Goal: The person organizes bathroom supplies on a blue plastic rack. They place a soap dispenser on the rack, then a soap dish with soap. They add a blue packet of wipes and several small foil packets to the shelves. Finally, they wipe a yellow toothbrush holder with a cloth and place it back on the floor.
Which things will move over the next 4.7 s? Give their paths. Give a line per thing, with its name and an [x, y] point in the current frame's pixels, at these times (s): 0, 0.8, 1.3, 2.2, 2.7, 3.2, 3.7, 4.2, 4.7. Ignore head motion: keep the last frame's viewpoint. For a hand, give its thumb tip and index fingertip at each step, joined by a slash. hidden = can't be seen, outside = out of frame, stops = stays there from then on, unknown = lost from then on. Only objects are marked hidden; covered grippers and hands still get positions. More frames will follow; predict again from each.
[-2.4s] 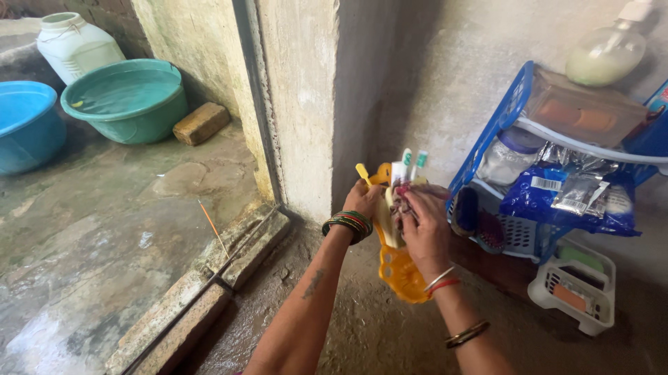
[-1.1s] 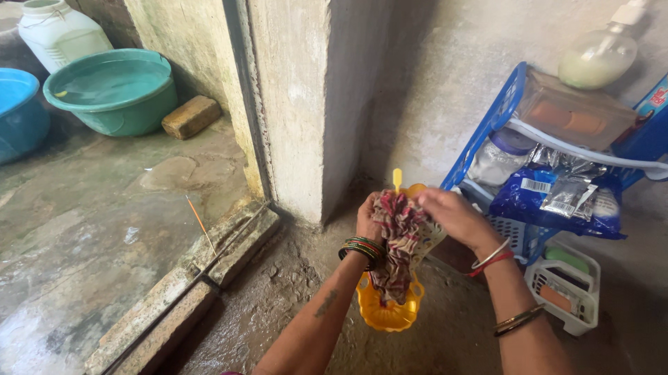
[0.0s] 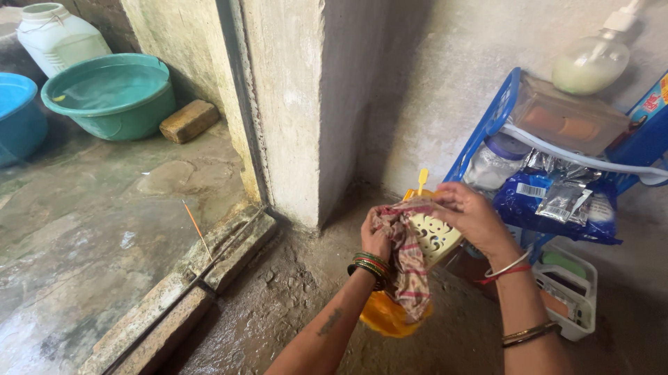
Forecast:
yellow toothbrush holder with toothbrushes: [426, 245] [426, 216] [427, 228] [432, 220] [432, 225] [422, 237] [428, 227] [410, 228] [407, 207]
red patterned cloth: [407, 250] [430, 242] [417, 205] [406, 245] [394, 244] [387, 247] [427, 247] [358, 229] [377, 207]
left hand: [393, 222]/[392, 208] [406, 210]/[407, 199] [407, 208]/[411, 191] [402, 227]/[406, 218] [388, 230]/[391, 214] [401, 219]/[392, 198] [427, 245]/[412, 227] [315, 196]/[324, 197] [376, 207]/[370, 194]
right hand: [431, 214]/[431, 194] [423, 220]/[418, 213] [425, 224]/[421, 217] [444, 215]/[436, 207] [450, 209]/[443, 206] [440, 227]/[431, 219] [425, 202]/[435, 218] [430, 215]/[428, 216] [426, 209]/[426, 207]

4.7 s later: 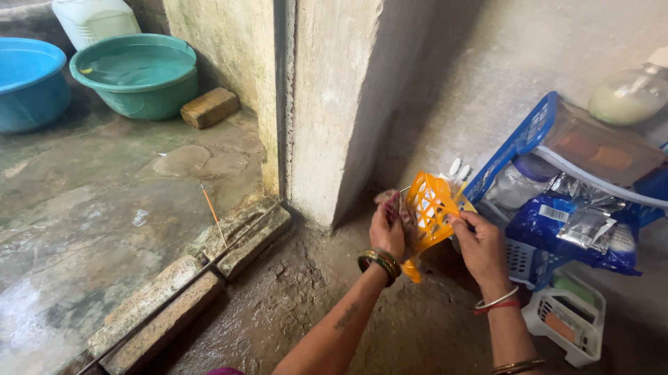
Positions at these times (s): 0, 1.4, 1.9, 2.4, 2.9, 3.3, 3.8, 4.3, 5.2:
yellow toothbrush holder with toothbrushes: [431, 217] [441, 216] [443, 201] [436, 211] [416, 215] [388, 219] [393, 238] [382, 259] [365, 245]
red patterned cloth: [399, 214] [415, 194] [444, 210] [426, 208] [388, 199] [378, 190] [388, 194] [381, 220] [428, 223]
left hand: [399, 213]/[393, 200] [421, 232]/[417, 186] [446, 224]/[443, 196] [426, 218]/[420, 197] [412, 202]/[392, 204] [383, 209]/[373, 196] [389, 211]/[385, 192] [386, 238]/[370, 186] [363, 236]/[344, 213]
right hand: [452, 220]/[450, 219] [463, 220]/[457, 216] [460, 218]/[459, 213] [440, 221]/[440, 215] [414, 232]/[414, 224] [371, 245]/[374, 228] [393, 224]/[391, 216] [373, 225]/[379, 206] [449, 225]/[435, 218]

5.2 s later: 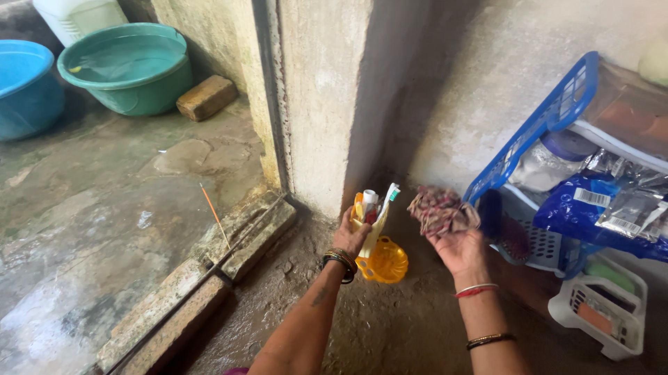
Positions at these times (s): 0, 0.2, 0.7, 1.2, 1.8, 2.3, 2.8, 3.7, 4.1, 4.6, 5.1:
yellow toothbrush holder with toothbrushes: [374, 237] [379, 239] [399, 227] [442, 206] [410, 182] [396, 189] [399, 184] [389, 206] [377, 203] [394, 190] [411, 184]
red patterned cloth: [440, 211] [428, 232] [430, 218] [480, 196] [468, 165] [435, 205] [403, 231] [417, 254] [395, 251] [403, 237] [402, 243]
left hand: [371, 228]/[350, 204] [367, 217]/[343, 208] [366, 184]/[364, 182] [411, 140]/[408, 139] [422, 147]/[378, 141] [384, 161]/[379, 156] [388, 161]/[381, 149] [369, 178]/[365, 181] [373, 222]/[364, 205] [402, 208]/[383, 205] [419, 204]/[393, 197]
right hand: [464, 212]/[448, 205] [454, 220]/[433, 214] [432, 222]/[435, 198] [447, 199]/[472, 171] [440, 166]/[472, 142] [438, 201]/[442, 182] [417, 240]/[415, 215] [413, 249]/[417, 233] [394, 245]/[398, 232] [400, 250]/[410, 235] [403, 254]/[406, 234]

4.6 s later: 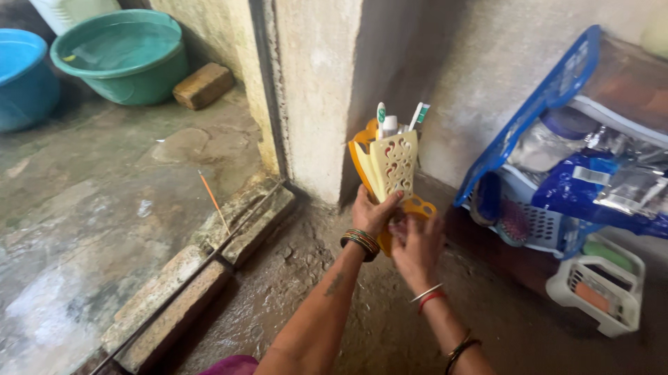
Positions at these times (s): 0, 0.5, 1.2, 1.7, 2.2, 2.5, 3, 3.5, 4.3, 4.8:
yellow toothbrush holder with toothbrushes: [390, 177] [407, 171] [410, 171] [423, 169] [409, 169] [418, 168] [420, 166] [423, 161] [421, 146] [421, 163]
red patterned cloth: [400, 224] [399, 229] [434, 204] [433, 207] [470, 231] [451, 231] [452, 198] [450, 244] [414, 205] [452, 196]
left hand: [398, 195]/[380, 192] [415, 190]/[390, 184] [415, 188]/[396, 174] [431, 188]/[410, 169] [413, 183]/[396, 170] [422, 186]/[408, 171] [428, 183]/[410, 172] [432, 183]/[408, 173] [430, 162]/[415, 152] [423, 177]/[406, 164]
right hand: [397, 236]/[406, 221] [400, 240]/[402, 220] [438, 218]/[441, 199] [433, 216]/[435, 207] [490, 208]/[487, 194] [444, 218]/[439, 200] [442, 225]/[439, 209] [424, 214]/[427, 213] [409, 223]/[410, 206] [455, 217]/[447, 204]

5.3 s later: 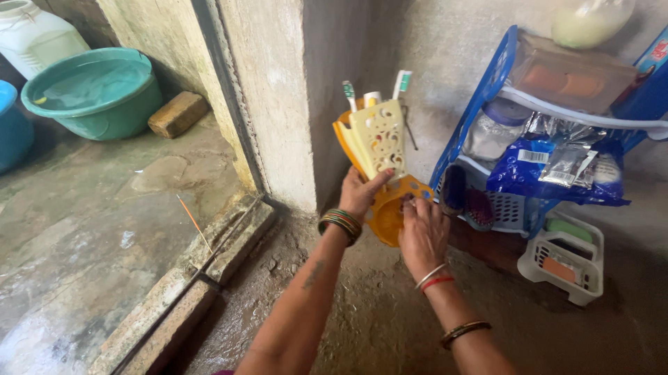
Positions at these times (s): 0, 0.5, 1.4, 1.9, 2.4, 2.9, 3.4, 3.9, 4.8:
yellow toothbrush holder with toothbrushes: [381, 156] [378, 163] [372, 193] [387, 166] [392, 171] [402, 175] [407, 184] [407, 193] [403, 181]
red patterned cloth: [409, 203] [416, 212] [397, 231] [377, 220] [407, 232] [407, 186] [420, 174] [413, 159] [421, 198]
left hand: [391, 172]/[375, 166] [385, 177]/[367, 172] [374, 209]/[362, 196] [389, 181]/[378, 171] [392, 183]/[381, 174] [374, 170]/[388, 173] [393, 181]/[396, 176] [392, 188]/[396, 184] [401, 198]/[395, 181]
right hand: [406, 227]/[408, 205] [421, 232]/[410, 216] [417, 219]/[415, 212] [376, 218]/[377, 200] [412, 228]/[404, 218] [390, 210]/[401, 182] [423, 177]/[425, 155] [412, 171]/[410, 152] [429, 193]/[426, 183]

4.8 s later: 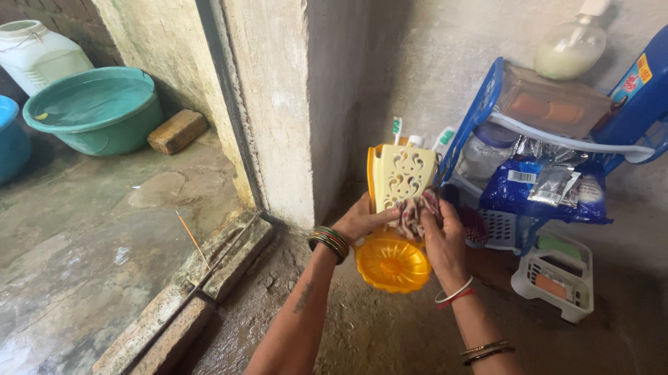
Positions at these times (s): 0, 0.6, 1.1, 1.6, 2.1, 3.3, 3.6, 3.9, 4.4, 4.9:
yellow toothbrush holder with toothbrushes: [399, 198] [396, 202] [396, 203] [391, 192] [412, 195] [399, 185] [401, 183] [394, 182] [378, 169] [389, 171]
red patterned cloth: [416, 215] [410, 229] [413, 220] [421, 257] [429, 259] [424, 228] [418, 226] [414, 222] [385, 246] [436, 205]
left hand: [398, 214]/[391, 198] [394, 219]/[385, 196] [395, 220]/[389, 192] [390, 204]/[383, 183] [405, 212]/[399, 190] [399, 201]/[389, 193] [399, 201]/[389, 191] [396, 197]/[383, 191] [375, 186]/[367, 181] [386, 186]/[374, 178]
right hand: [424, 210]/[422, 200] [423, 223]/[422, 217] [430, 210]/[427, 196] [424, 238]/[421, 237] [440, 224]/[426, 234] [411, 239]/[410, 218] [396, 234]/[399, 219] [412, 238]/[423, 215] [376, 265]/[369, 254] [439, 227]/[438, 209]

